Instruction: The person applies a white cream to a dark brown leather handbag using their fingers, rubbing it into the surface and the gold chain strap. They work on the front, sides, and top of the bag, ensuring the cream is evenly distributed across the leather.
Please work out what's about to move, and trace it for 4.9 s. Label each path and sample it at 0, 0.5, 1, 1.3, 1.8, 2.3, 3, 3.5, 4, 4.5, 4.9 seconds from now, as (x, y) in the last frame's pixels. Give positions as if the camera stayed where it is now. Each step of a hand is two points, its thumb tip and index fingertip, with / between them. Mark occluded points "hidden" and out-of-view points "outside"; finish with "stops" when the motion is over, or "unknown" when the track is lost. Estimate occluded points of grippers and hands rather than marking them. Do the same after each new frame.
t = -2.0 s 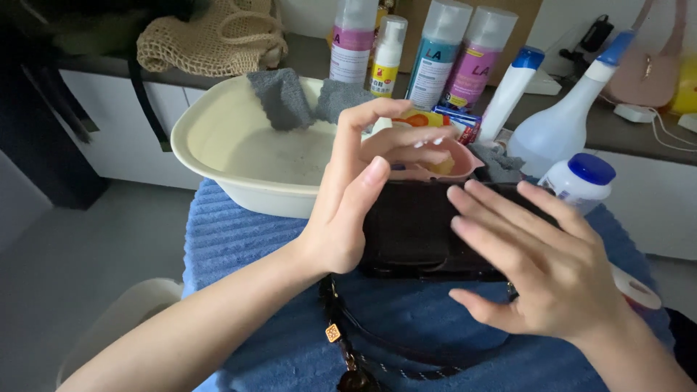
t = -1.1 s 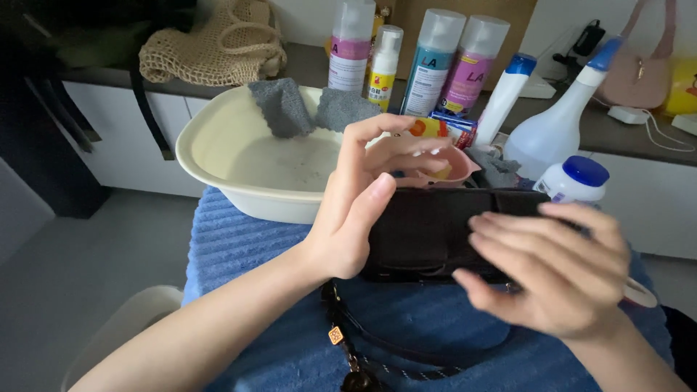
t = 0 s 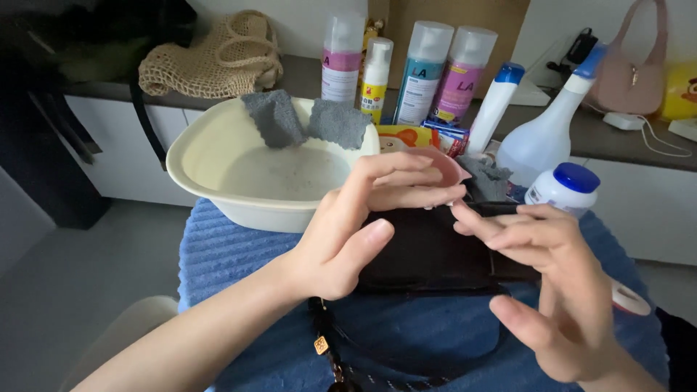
dark brown leather handbag: (444, 249) (447, 249) (451, 247) (455, 243) (457, 247) (452, 244) (440, 235) stops
left hand: (389, 224)/(424, 169) (392, 219)/(426, 166) (390, 207)/(424, 174) (391, 203)/(423, 173) (388, 199)/(421, 172) (388, 188)/(413, 169) (387, 180)/(407, 163) (387, 179)/(409, 164) (388, 181)/(409, 164) (388, 183)/(407, 164) (385, 179)/(404, 162)
right hand: (490, 295)/(493, 249) (502, 299)/(495, 246) (555, 250)/(529, 240) (540, 262)/(521, 239) (523, 269)/(507, 246) (493, 257)/(491, 219) (466, 263)/(480, 197) (477, 263)/(478, 199) (460, 272)/(481, 192) (496, 262)/(500, 245) (488, 243)/(469, 201)

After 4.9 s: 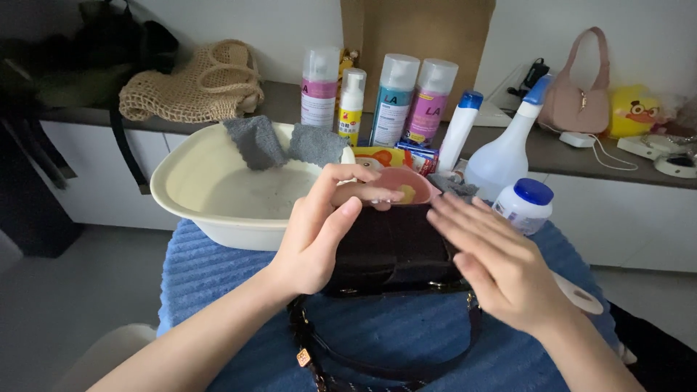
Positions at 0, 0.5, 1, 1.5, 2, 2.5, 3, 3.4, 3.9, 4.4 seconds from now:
dark brown leather handbag: (405, 250) (409, 248) (407, 252) (402, 251) (388, 255) (385, 253) (377, 254) (387, 248) (385, 257) (374, 261)
left hand: (354, 199)/(371, 183) (354, 199)/(373, 183) (356, 206)/(374, 183) (345, 200)/(359, 170) (324, 200)/(329, 162) (333, 201)/(334, 163) (329, 203)/(331, 163) (321, 202)/(324, 159) (328, 201)/(329, 163) (322, 204)/(329, 168)
right hand: (451, 253)/(432, 216) (454, 248)/(455, 189) (413, 348)/(415, 227) (408, 267)/(456, 194) (361, 289)/(385, 202) (424, 253)/(454, 190) (332, 303)/(381, 198) (281, 353)/(304, 229) (419, 300)/(442, 210) (354, 332)/(387, 220)

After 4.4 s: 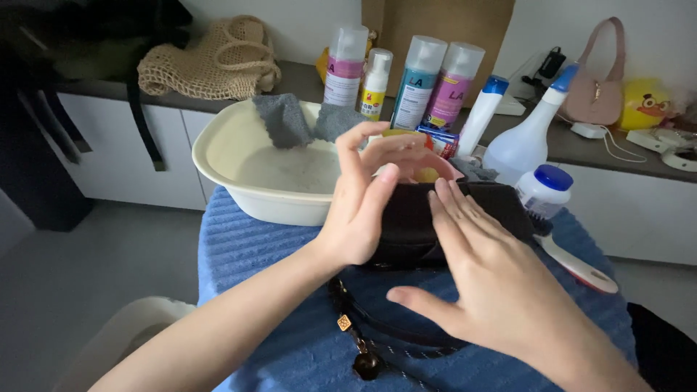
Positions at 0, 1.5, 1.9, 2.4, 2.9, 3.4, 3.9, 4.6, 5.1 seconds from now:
dark brown leather handbag: (438, 225) (442, 227) (456, 249) (479, 263) (494, 259) (497, 254) (488, 255) (487, 255) (484, 263)
left hand: (391, 170)/(393, 138) (385, 173)/(377, 135) (362, 178)/(363, 139) (430, 245)/(462, 189) outside/(590, 339) outside/(575, 331) outside/(587, 346) outside/(559, 299) (534, 333)/(530, 248)
right hand: (401, 296)/(434, 193) (396, 282)/(407, 183) (465, 269)/(476, 207) (496, 254)/(526, 226) (513, 253)/(533, 221) (518, 251)/(533, 218) (518, 253)/(534, 221) (542, 268)/(529, 226) (501, 256)/(530, 222)

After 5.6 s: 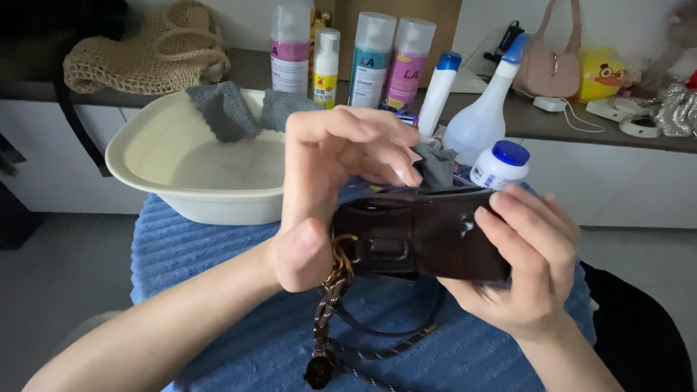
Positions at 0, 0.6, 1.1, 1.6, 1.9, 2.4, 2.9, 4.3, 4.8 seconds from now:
dark brown leather handbag: (419, 236) (395, 245) (386, 257) (392, 252) (401, 230) (394, 226) (392, 228) (298, 318) (303, 331)
left hand: (318, 225)/(362, 145) (316, 231)/(365, 164) (323, 250)/(377, 181) (331, 243)/(375, 179) (334, 238)/(370, 171) (325, 232)/(356, 164) (330, 231)/(362, 163) (334, 272)/(378, 192) (337, 268)/(375, 191)
right hand: (435, 248)/(485, 217) (406, 264)/(432, 228) (400, 271)/(422, 251) (409, 275)/(421, 263) (429, 241)/(478, 215) (431, 255)/(469, 218) (423, 253)/(420, 252) (343, 359)/(331, 335) outside/(358, 357)

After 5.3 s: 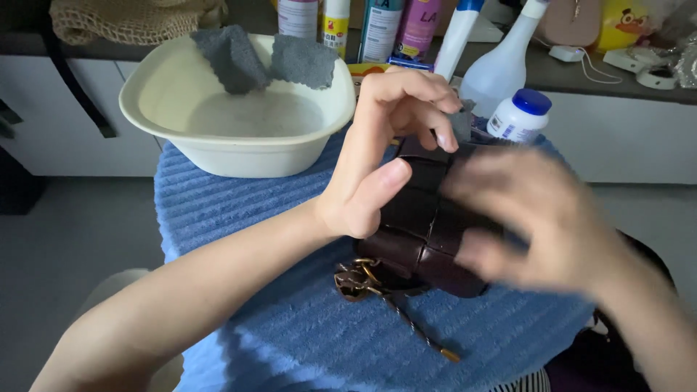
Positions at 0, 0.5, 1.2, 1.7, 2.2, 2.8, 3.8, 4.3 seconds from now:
dark brown leather handbag: (436, 216) (445, 217) (508, 251) (525, 246) (455, 247) (502, 296) (451, 251) (452, 250)
left hand: (403, 164)/(436, 100) (408, 159)/(438, 100) (402, 76)/(473, 64) (411, 158)/(469, 140) (422, 301)/(457, 256) outside/(482, 308) (421, 347)/(455, 322) (423, 311)/(437, 254)
right hand: (463, 235)/(446, 200) (443, 158)/(444, 170) (587, 224)/(549, 208) (544, 276)/(530, 225) (488, 345)/(459, 303) (498, 336)/(518, 298) (471, 308)/(526, 259) (494, 304)/(480, 250)

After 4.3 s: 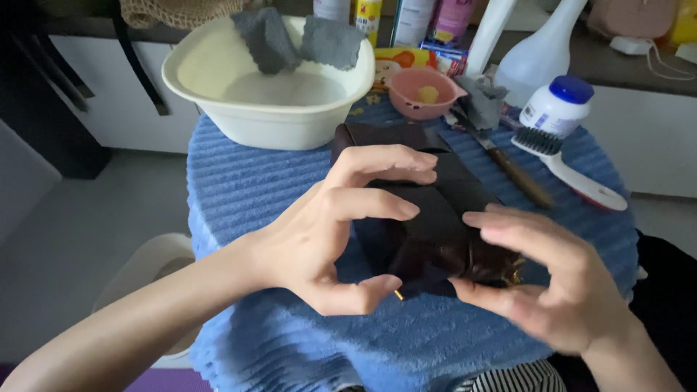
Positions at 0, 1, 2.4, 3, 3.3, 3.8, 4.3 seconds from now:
dark brown leather handbag: (425, 212) (458, 89) (440, 89) (461, 92) (456, 94) (463, 102) (456, 102)
left hand: (398, 274)/(405, 211) (460, 165)/(403, 44) (452, 193)/(399, 95) (442, 191)/(395, 116) (447, 197)/(390, 105) (435, 193)/(397, 115) (446, 204)/(389, 109)
right hand: (487, 289)/(481, 235) (483, 159)/(459, 108) (472, 216)/(443, 139) (496, 228)/(440, 181) (476, 239)/(437, 179) (475, 237)/(429, 189) (503, 193)/(476, 153)

